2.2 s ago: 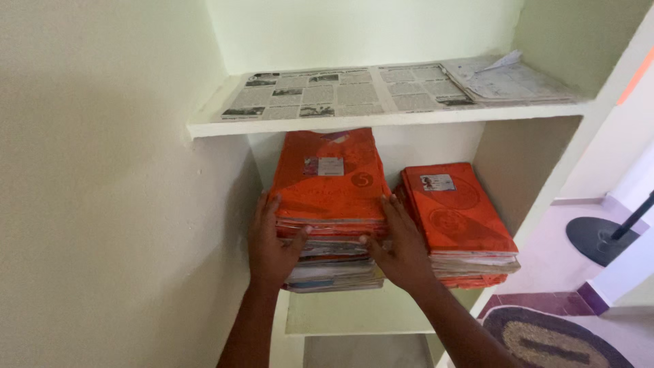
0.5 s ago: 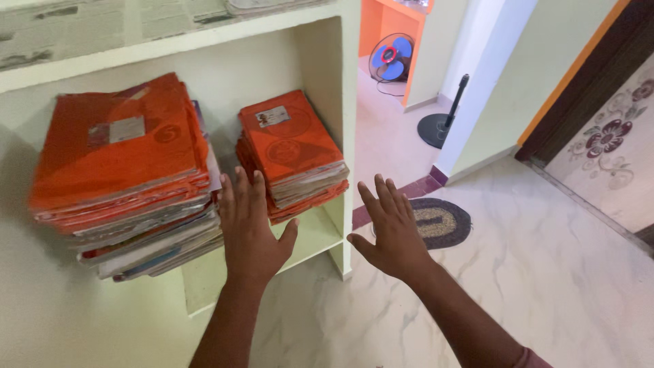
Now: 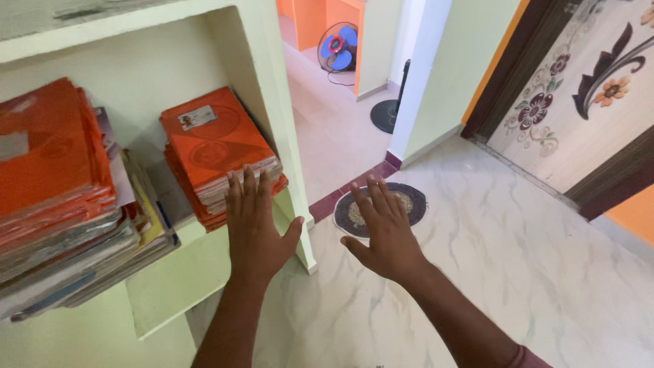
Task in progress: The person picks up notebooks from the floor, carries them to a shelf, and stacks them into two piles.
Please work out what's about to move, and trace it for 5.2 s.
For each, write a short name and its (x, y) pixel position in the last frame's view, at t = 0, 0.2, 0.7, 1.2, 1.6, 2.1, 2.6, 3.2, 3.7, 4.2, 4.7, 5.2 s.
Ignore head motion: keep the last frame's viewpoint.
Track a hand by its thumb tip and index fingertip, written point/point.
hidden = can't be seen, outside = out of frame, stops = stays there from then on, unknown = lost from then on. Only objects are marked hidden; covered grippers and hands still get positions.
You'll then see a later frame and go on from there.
left hand: (300, 218)/(264, 168) (297, 210)/(263, 162) (312, 222)/(291, 172) (327, 241)/(315, 194) (337, 248)/(330, 198) (350, 245)/(356, 200) (356, 245)/(375, 199) (378, 254)/(399, 210) (407, 274)/(431, 229) (436, 277)/(465, 239) (461, 275)/(498, 244) (486, 291)/(524, 263)
right hand: (345, 240)/(356, 183) (342, 235)/(355, 179) (350, 251)/(372, 197) (366, 281)/(396, 228) (359, 299)/(395, 252) (354, 296)/(406, 263) (361, 289)/(419, 268) (382, 310)/(445, 295) (415, 349)/(488, 348) (433, 346)/(508, 359) (451, 333)/(525, 354) (476, 340)/(551, 366)

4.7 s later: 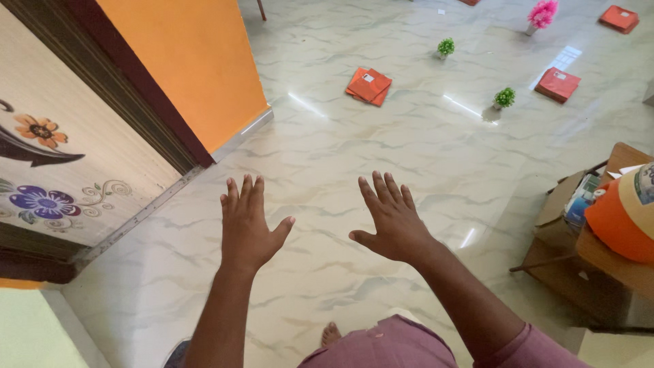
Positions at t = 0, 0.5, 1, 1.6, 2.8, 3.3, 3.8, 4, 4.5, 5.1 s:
left hand: (292, 219)/(257, 176) (303, 196)/(274, 156) (319, 171)/(296, 134) (328, 137)/(308, 102) (333, 91)/(325, 61) (344, 83)/(337, 56) (361, 66)/(353, 42) (363, 66)/(354, 43) (362, 64)/(355, 42) (356, 52)/(351, 33)
right hand: (353, 236)/(364, 178) (351, 213)/(364, 161) (362, 184)/(376, 137) (370, 153)/(383, 113) (357, 105)/(376, 78) (370, 91)/(386, 68) (383, 76)/(396, 53) (386, 76)/(398, 54) (386, 77)/(399, 58) (377, 64)/(391, 49)

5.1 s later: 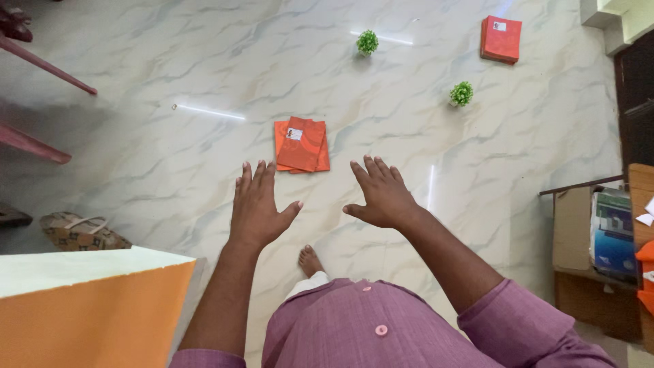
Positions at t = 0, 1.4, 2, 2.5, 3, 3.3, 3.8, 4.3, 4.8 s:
left hand: (299, 205)/(268, 162) (283, 124)/(262, 88) (289, 107)/(267, 73) (278, 101)/(263, 68) (263, 109)/(255, 79) (264, 121)/(256, 93) (270, 141)/(264, 116) (274, 156)/(268, 134) (279, 165)/(274, 144)
right hand: (347, 211)/(355, 162) (315, 130)/(327, 95) (313, 114)/(323, 82) (303, 114)/(317, 86) (292, 122)/(310, 98) (296, 134)/(315, 113) (301, 153)/(311, 130) (301, 166)/(311, 147) (301, 175)/(311, 159)

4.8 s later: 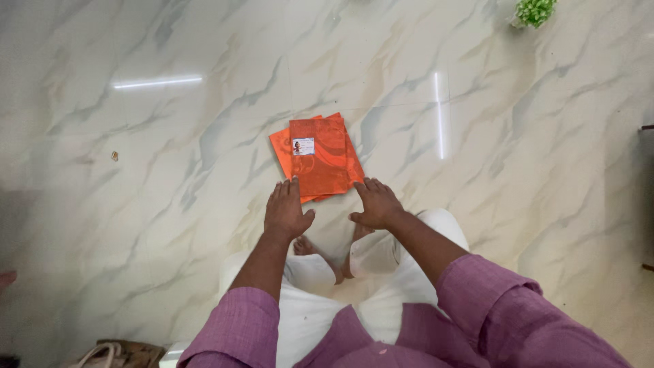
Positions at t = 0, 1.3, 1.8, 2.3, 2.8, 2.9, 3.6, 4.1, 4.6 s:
orange-covered notebook with white name label: (319, 156) (321, 160) (324, 160) (325, 161) (323, 156) (324, 154) (334, 135) (340, 122) (367, 93)
left hand: (312, 212)/(292, 176) (316, 194)/(298, 177) (314, 183)/(300, 179) (311, 181)/(309, 177) (310, 174)/(308, 166) (310, 172)/(307, 165) (307, 152)/(310, 148) (301, 146)/(307, 140) (298, 131)/(311, 123)
right hand: (352, 218)/(357, 182) (336, 191)/(346, 175) (334, 187)/(351, 168) (336, 180)/(359, 164) (344, 170)/(345, 152) (345, 169)/(345, 153) (361, 156)/(363, 138) (379, 152)/(381, 121) (425, 149)/(423, 99)

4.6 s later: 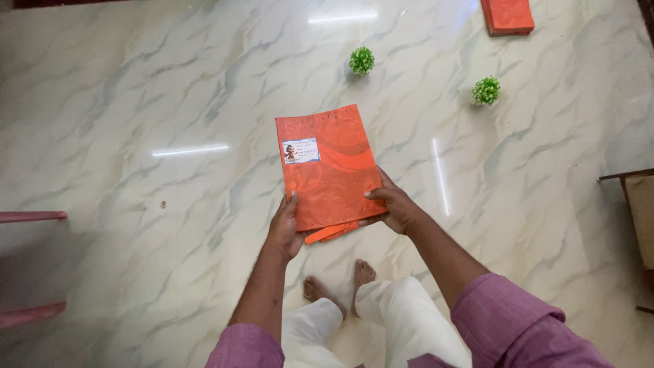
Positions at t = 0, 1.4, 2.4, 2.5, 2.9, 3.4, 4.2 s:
orange-covered notebook with white name label: (329, 168) (345, 148) (365, 89) (370, 80) (400, 68) (411, 74) (494, 132)
left hand: (293, 192)/(301, 185) (289, 172)/(306, 162) (292, 120)/(307, 90) (297, 121)/(310, 83) (301, 109)/(339, 74) (319, 106)/(351, 91) (394, 156)/(416, 141)
right hand: (368, 195)/(368, 164) (397, 182)/(393, 148) (412, 188)/(414, 125) (401, 178)/(404, 134) (421, 157)/(422, 131) (425, 163)/(429, 139) (486, 235)/(492, 196)

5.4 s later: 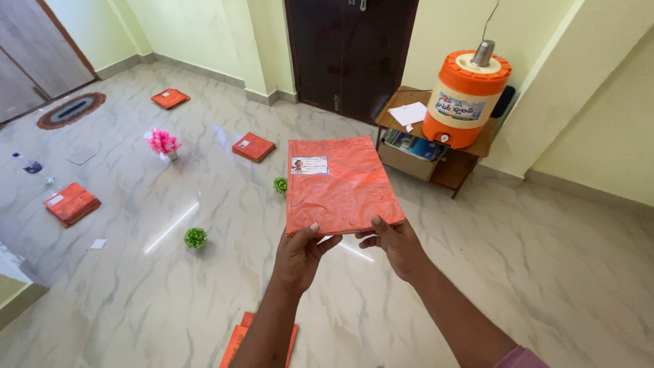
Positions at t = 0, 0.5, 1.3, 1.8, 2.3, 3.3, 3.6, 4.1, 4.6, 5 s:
orange-covered notebook with white name label: (339, 184) (380, 176) (385, 153) (409, 145) (468, 138) (588, 130) (603, 122) (605, 107) (618, 94) (626, 88)
left hand: (313, 225)/(316, 207) (353, 214)/(354, 197) (350, 183)/(357, 169) (369, 167)/(381, 156) (422, 160)/(434, 153) (531, 146)/(542, 139) (546, 137)/(556, 132) (549, 120)/(559, 115) (563, 104)/(575, 100) (571, 98)/(584, 98)
right hand: (376, 215)/(365, 210) (411, 211)/(402, 207) (404, 191)/(401, 189) (425, 181)/(420, 177) (475, 178)/(477, 167) (589, 178)/(587, 169) (602, 167)/(598, 162) (599, 146)/(599, 143) (610, 128)/(613, 127) (616, 122)/(619, 123)

